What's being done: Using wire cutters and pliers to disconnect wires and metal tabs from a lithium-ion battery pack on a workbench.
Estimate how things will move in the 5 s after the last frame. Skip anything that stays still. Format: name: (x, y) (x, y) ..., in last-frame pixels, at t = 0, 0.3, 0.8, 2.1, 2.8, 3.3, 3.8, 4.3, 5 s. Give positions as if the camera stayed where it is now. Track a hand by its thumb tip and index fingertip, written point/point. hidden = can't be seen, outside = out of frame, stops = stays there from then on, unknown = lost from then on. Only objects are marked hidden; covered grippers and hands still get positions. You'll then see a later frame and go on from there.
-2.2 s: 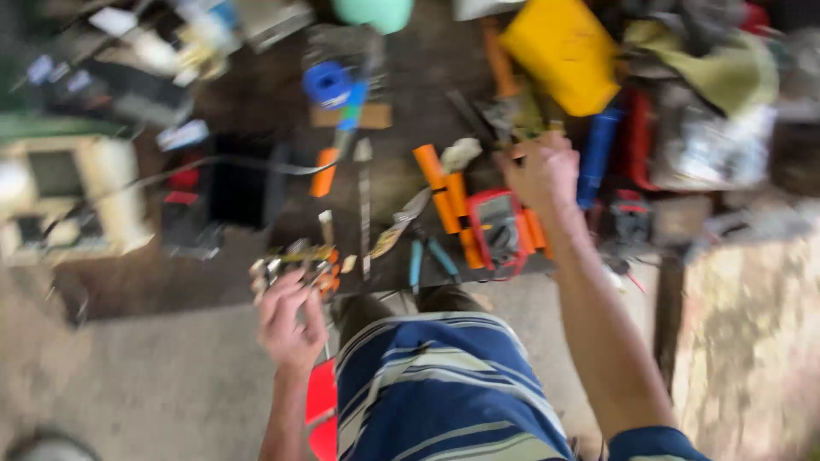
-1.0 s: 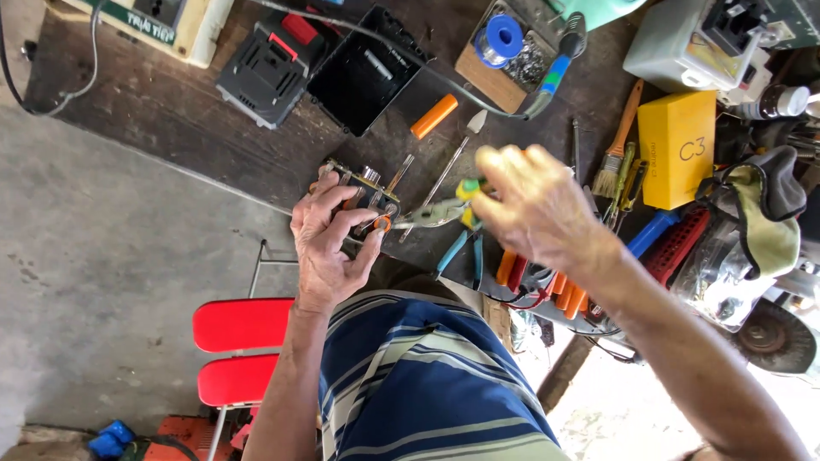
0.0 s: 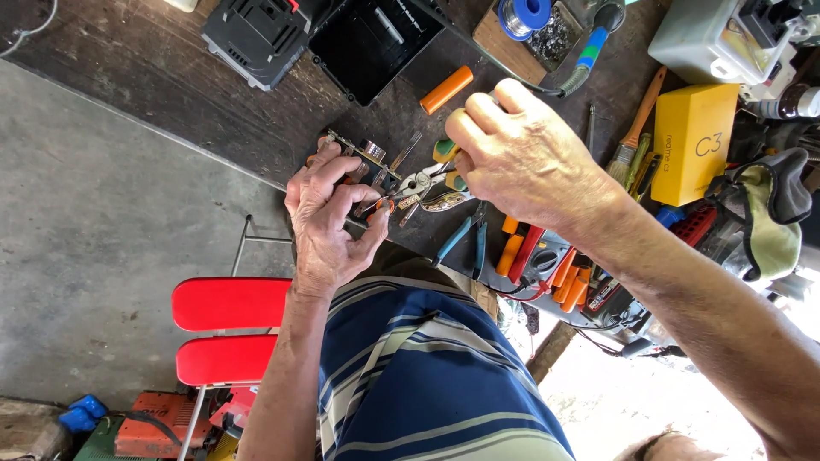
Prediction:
pliers with green and yellow handles: (433, 173) (430, 170) (423, 165) (415, 167) (413, 174) (432, 169) (438, 164) (424, 161) (526, 210)
right hand: (459, 140)/(482, 154) (470, 135)/(477, 146) (466, 149)/(461, 155) (453, 131)/(467, 151) (464, 141)/(465, 166) (457, 135)/(464, 111) (457, 142)/(479, 126) (488, 123)/(484, 167) (533, 228)/(546, 232)

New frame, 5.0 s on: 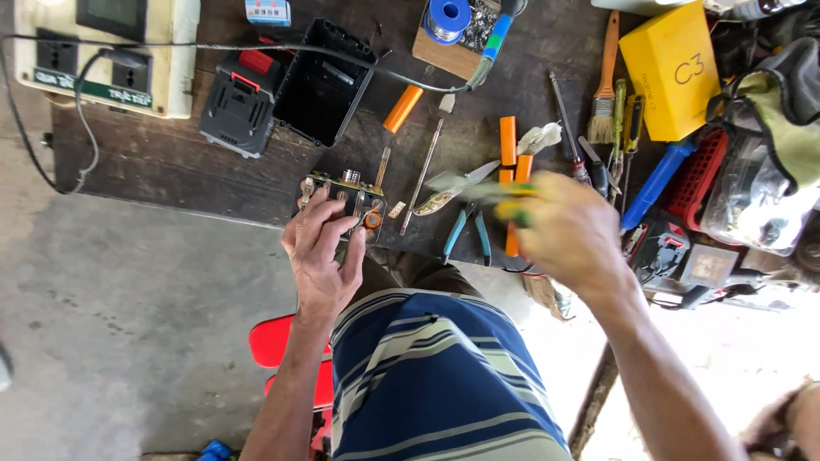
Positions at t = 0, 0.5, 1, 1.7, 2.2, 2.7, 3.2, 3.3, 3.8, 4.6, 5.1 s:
pliers with green and yellow handles: (493, 195) (614, 193) stops
battery pack with orange cells and circuit board: (343, 206) (323, 208) (327, 214) (329, 239) (330, 242) (329, 241) (334, 241) (327, 239) (323, 220) (330, 210) (336, 212)
orange cylindrical battery cell: (373, 220) (373, 220) (368, 221) (368, 243) (368, 245) (367, 246) (380, 254) (374, 252) (385, 235) hidden hidden
left hand: (361, 226)/(358, 225) (358, 225)/(356, 225) (357, 236)/(371, 186) (369, 265)/(370, 209) (371, 266)/(372, 212) (366, 270)/(370, 212) (363, 266)/(378, 220) (358, 263)/(375, 217) (366, 248)/(371, 200) (352, 230)/(366, 184) (335, 219)/(365, 185)
right hand: (513, 208)/(527, 208) (595, 208)/(619, 204) (385, 256)/(403, 232) (366, 265)/(389, 223) (368, 265)/(385, 233) (357, 270)/(395, 229) (369, 265)/(407, 243) (364, 260)/(393, 238) (382, 245)/(390, 224) (368, 217)/(371, 213) (371, 248)/(368, 235)

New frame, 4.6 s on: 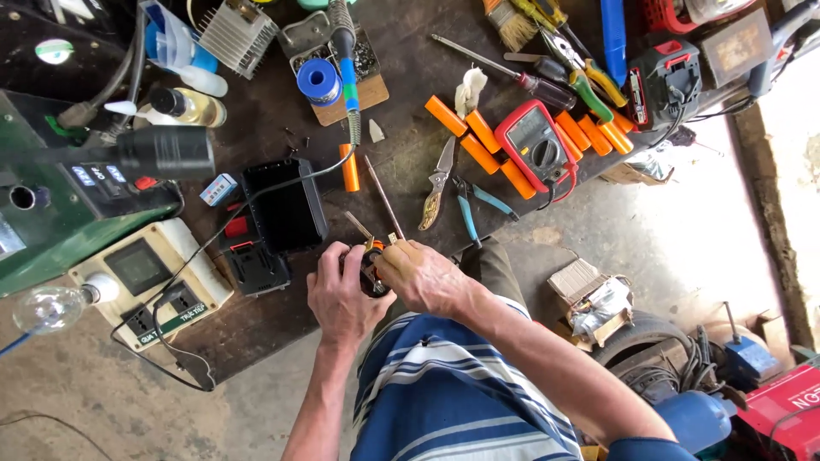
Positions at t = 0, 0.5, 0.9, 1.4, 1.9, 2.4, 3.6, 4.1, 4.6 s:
orange cylindrical battery cell: hidden hidden (357, 296) (306, 316) (377, 188) (380, 156) (581, 200) (697, 252) (786, 200)
left hand: (384, 285)/(364, 249) (367, 286)/(364, 250) (394, 283)/(362, 248) (388, 283)/(362, 248) (393, 285)/(368, 247) (391, 227)/(385, 186) (365, 277)/(351, 258) unknown
right hand: (379, 276)/(382, 267) (380, 314)/(375, 302) (383, 294)/(376, 265) (371, 305)/(368, 294) (376, 190)/(396, 180) (386, 164)/(390, 157) (456, 233)/(472, 226) (651, 270)/(651, 279) (536, 310)/(530, 313)

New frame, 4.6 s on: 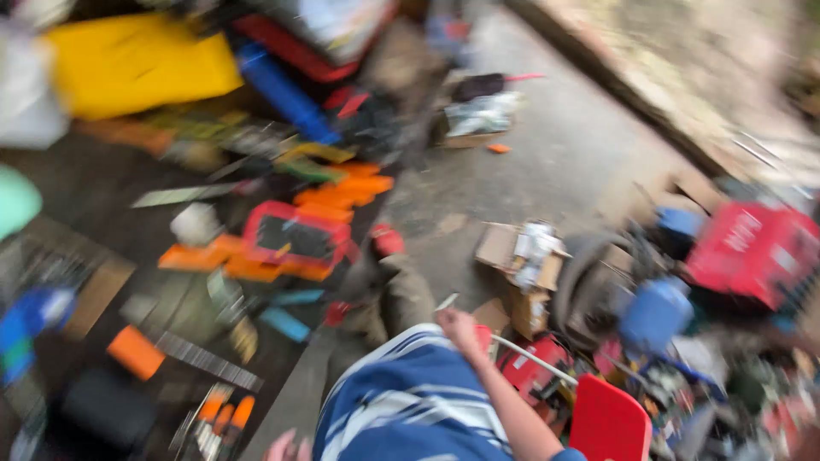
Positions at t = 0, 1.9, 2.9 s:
left hand: (305, 437)/(292, 426) (326, 404)/(329, 399) (368, 336)/(364, 334)
right hand: (438, 315)/(436, 319) (344, 308)/(349, 306) (319, 256)/(314, 243)

